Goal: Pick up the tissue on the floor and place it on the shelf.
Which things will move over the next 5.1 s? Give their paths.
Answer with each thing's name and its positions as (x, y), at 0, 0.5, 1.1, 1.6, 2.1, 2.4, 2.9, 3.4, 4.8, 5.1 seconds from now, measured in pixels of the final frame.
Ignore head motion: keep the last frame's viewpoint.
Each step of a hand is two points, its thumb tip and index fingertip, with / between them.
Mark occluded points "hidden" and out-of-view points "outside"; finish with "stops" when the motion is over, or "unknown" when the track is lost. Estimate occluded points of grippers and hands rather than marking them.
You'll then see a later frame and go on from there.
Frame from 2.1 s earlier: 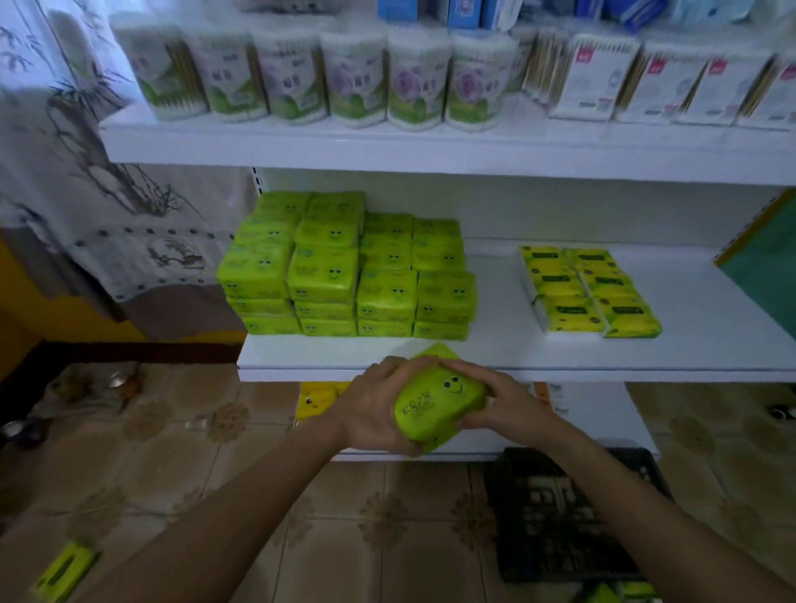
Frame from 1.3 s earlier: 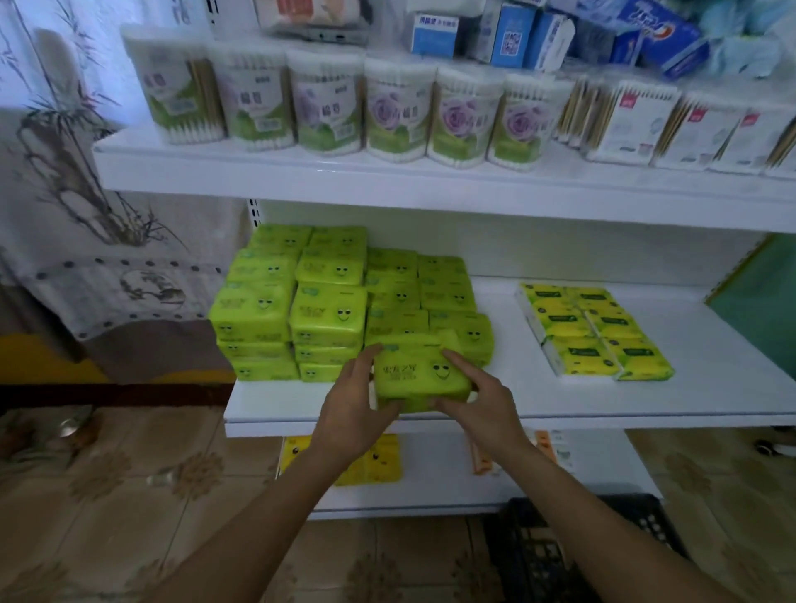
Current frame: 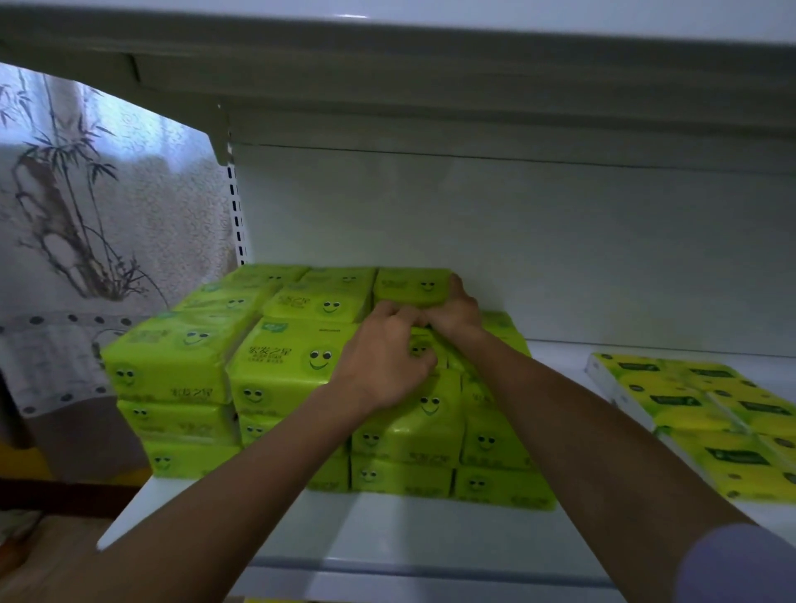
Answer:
green smiley tissue pack: outside outside outside outside outside outside outside outside outside (572, 477)
left hand: (430, 348)/(427, 313) (443, 380)/(443, 338) (538, 560)/(528, 481) unknown
right hand: (415, 310)/(451, 274) (466, 322)/(476, 277) (623, 464)/(638, 386) unknown

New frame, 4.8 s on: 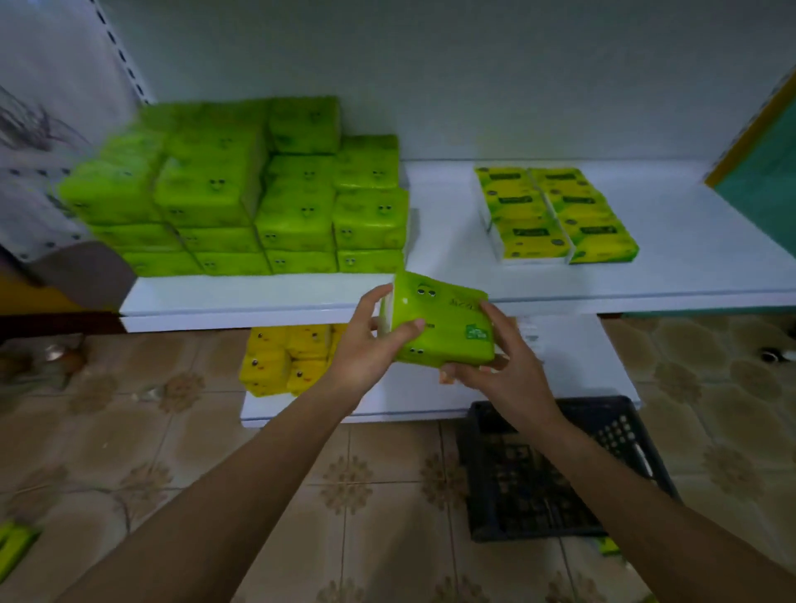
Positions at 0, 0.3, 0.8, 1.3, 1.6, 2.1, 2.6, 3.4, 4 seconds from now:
green smiley tissue pack: (438, 322) (347, 235) (303, 157) (293, 154) stops
yellow-green tissue pack: (611, 535) (611, 535) (611, 535) (611, 535) (611, 535) (611, 535) (611, 535) (611, 535) (649, 554)
left hand: (428, 319)/(403, 283) (331, 246)/(298, 203) (304, 272)/(291, 249) (289, 272)/(278, 255) (288, 287)/(283, 265) (435, 393)/(441, 358) (763, 592)/(767, 553) (626, 581)/(622, 537) (644, 575)/(646, 547)
right hand: (443, 367)/(474, 299) (353, 267)/(379, 207) (309, 174)/(328, 130) (297, 166)/(326, 125) (303, 179)/(327, 126) (554, 292)/(586, 252) outside (659, 575)/(672, 565) (673, 553)/(681, 559)

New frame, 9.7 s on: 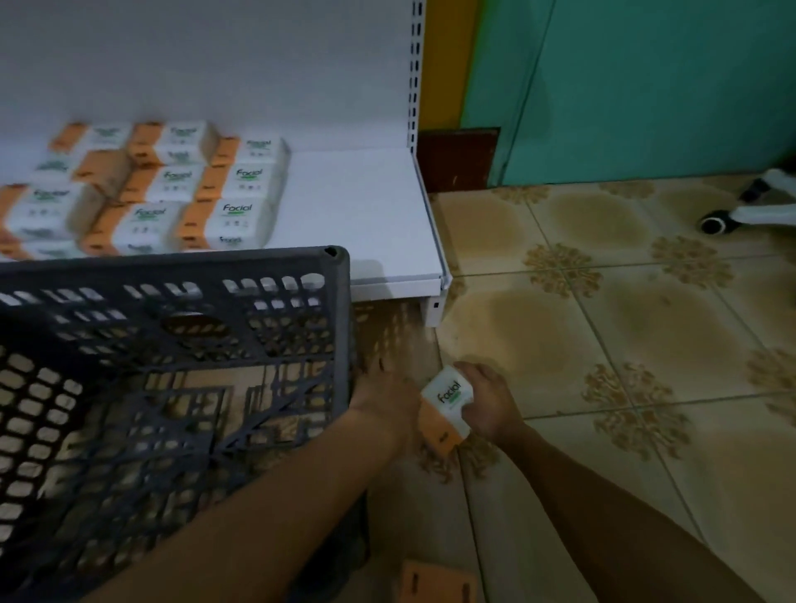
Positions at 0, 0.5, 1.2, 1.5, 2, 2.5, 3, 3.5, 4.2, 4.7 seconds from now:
white and orange Facial tissue pack: (445, 409) (344, 420) (222, 384) (172, 374) (183, 402) (121, 348) (3, 223) (142, 177) (127, 174) (117, 170)
black plastic crate: (168, 423) outside outside stops
left hand: (416, 416)/(408, 361) (155, 433)/(156, 382) outside (142, 432)/(106, 344) (157, 465)/(131, 365) (91, 398)/(58, 312) outside (64, 264)/(37, 227) (70, 287)/(46, 253) (29, 291)/(5, 253)
right hand: (466, 409)/(456, 364) (348, 442)/(335, 375) (201, 420)/(199, 340) (139, 422)/(153, 334) (149, 450)/(161, 358) (77, 399)/(114, 315) outside/(22, 194) (140, 184)/(163, 154) (135, 182)/(145, 146) (127, 216)/(115, 200)

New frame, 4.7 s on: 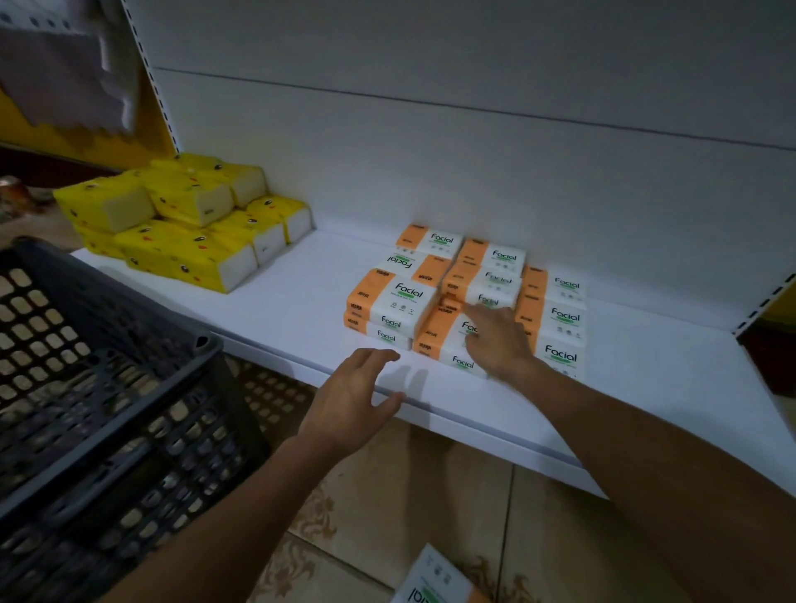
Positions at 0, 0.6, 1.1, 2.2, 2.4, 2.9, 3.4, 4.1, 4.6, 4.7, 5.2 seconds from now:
white and orange Facial tissue pack: (437, 581) (437, 581) (445, 598) (440, 418) (460, 364) (465, 315) (462, 323) stops
left hand: (406, 389)/(398, 344) (410, 496)/(412, 449) outside (418, 518)/(407, 445) (430, 485)/(427, 418) (437, 452)/(429, 401) (456, 501)/(459, 451) outside outside outside outside
right hand: (477, 333)/(463, 311) (509, 401)/(496, 360) outside/(473, 566) (455, 469)/(473, 402) (477, 407)/(502, 347) (478, 340)/(507, 306) (504, 372)/(540, 311) (586, 596)/(590, 497) outside outside outside

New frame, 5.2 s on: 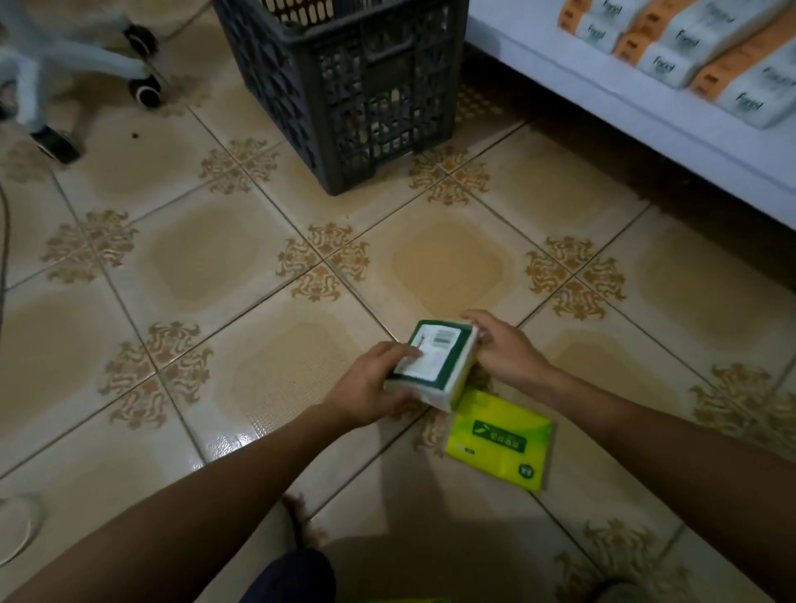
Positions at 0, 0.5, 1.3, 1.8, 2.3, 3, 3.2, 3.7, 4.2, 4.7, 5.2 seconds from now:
yellow-green tissue pack with dark green back: (434, 361) (501, 68) hidden hidden hidden hidden hidden hidden hidden hidden hidden
yellow-green tissue pack: (500, 439) (500, 439) (500, 439) (500, 439) (500, 439) (500, 439) (500, 439) (500, 439) (500, 439) (504, 438) (535, 319)
left hand: (423, 392)/(419, 358) (451, 54)/(467, 75) unknown
right hand: (471, 350)/(457, 315) (517, 137)/(543, 36) unknown

